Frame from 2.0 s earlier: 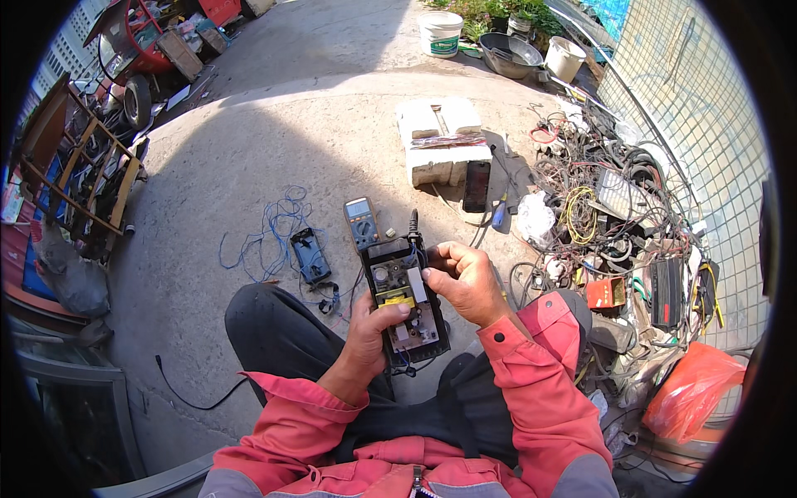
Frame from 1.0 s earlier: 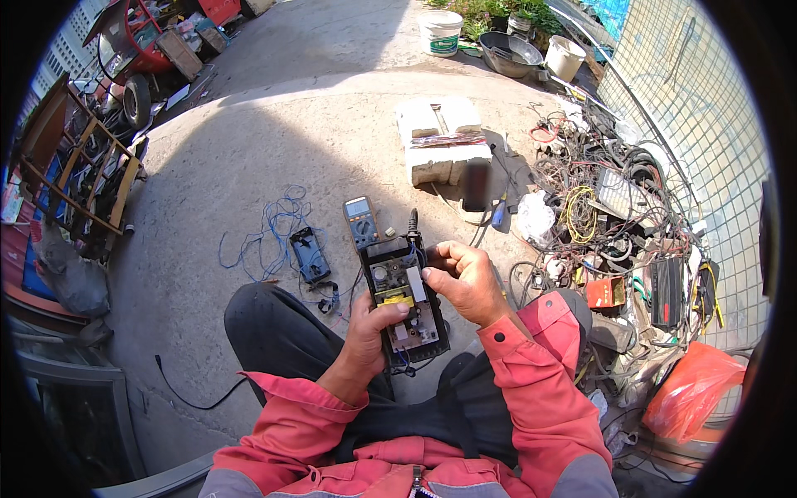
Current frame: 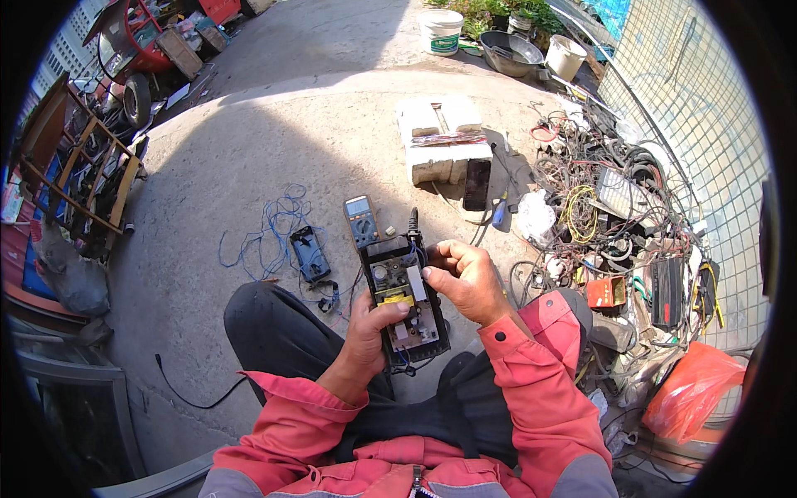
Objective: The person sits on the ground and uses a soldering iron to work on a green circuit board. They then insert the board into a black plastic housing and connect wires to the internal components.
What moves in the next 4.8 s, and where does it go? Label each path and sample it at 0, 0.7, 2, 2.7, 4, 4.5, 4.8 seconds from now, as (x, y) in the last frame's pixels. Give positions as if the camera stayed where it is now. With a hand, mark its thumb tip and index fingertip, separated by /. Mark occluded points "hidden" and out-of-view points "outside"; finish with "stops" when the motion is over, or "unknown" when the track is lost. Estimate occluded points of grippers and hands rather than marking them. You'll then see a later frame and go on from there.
black plastic charger housing with circuit board and cord: (405, 299) (405, 298) (365, 266) (354, 263) (362, 267) stops
left hand: (402, 307)/(412, 278) (402, 306)/(412, 279) (356, 271)/(374, 244) (356, 266)/(355, 247) (363, 271)/(365, 249) stops

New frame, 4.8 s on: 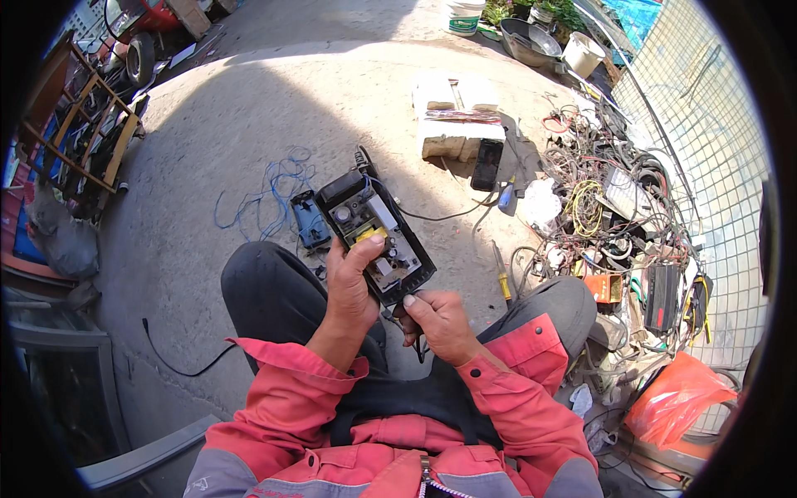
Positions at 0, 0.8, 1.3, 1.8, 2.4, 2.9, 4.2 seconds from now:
right hand: (408, 298)/(399, 318) (408, 298)/(399, 312) (409, 295)/(403, 317) (408, 295)/(405, 317) (408, 293)/(401, 305) (413, 292)/(401, 302) (413, 283)/(402, 293)

